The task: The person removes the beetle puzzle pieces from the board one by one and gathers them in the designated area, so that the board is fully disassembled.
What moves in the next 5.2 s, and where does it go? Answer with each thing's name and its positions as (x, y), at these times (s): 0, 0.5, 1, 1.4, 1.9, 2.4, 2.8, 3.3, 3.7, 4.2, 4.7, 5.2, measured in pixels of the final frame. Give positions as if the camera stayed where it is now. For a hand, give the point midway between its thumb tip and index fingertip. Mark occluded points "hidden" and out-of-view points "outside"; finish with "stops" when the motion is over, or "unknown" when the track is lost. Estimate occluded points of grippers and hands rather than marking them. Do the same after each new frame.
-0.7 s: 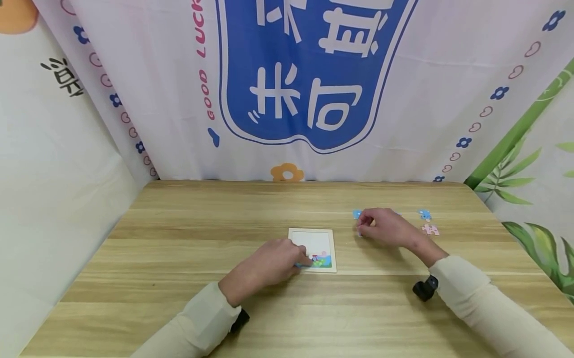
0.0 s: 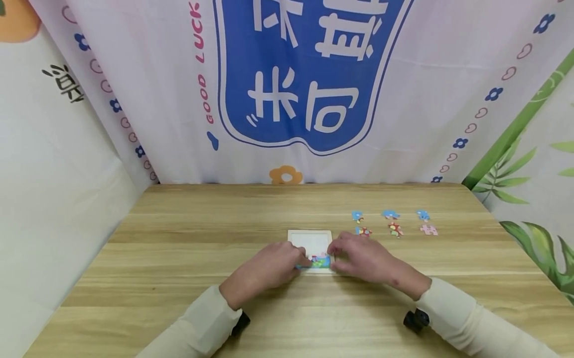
blue-green corner puzzle piece with pink tab: (326, 262) (324, 261) (325, 261) (327, 258) (370, 249) (420, 246) (434, 248) stops
right hand: (322, 261) (321, 262) (321, 261) (324, 253) (368, 244) (416, 240) (430, 241) (431, 239) (431, 240) (430, 240) (412, 235) (344, 247)

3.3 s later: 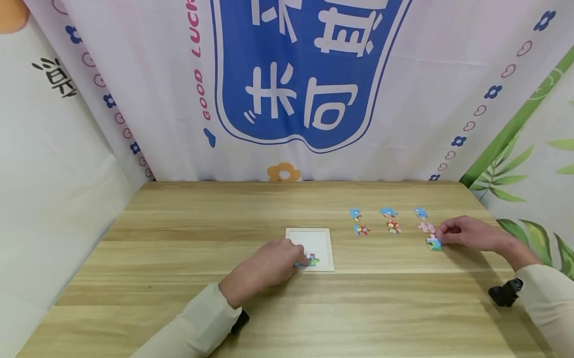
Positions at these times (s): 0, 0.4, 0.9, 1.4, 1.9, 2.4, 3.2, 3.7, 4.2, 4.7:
right hand: (429, 237) (429, 238) (428, 238) (411, 233) (342, 246) (310, 254) (305, 261) stops

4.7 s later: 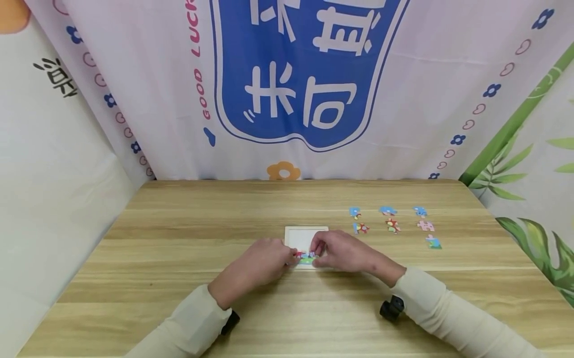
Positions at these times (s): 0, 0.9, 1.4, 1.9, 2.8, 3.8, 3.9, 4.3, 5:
green and purple edge puzzle piece: (307, 259) (338, 249) (383, 248) (402, 247) stops
right hand: (306, 258) (332, 242) (378, 239) (395, 239) (395, 241) (358, 243) (342, 248) (302, 253) (294, 258)

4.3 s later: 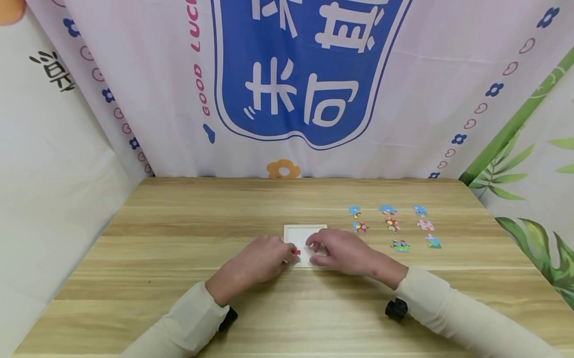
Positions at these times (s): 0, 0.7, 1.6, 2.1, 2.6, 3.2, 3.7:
blue-green corner puzzle piece with red tab: (296, 255) (296, 255) (294, 255) (294, 255) (294, 255) (346, 246) (365, 247)
left hand: (287, 261) (285, 263) (278, 250) stops
right hand: (302, 252) (293, 257) (293, 257) (293, 257) (291, 250) (340, 239) (362, 239)

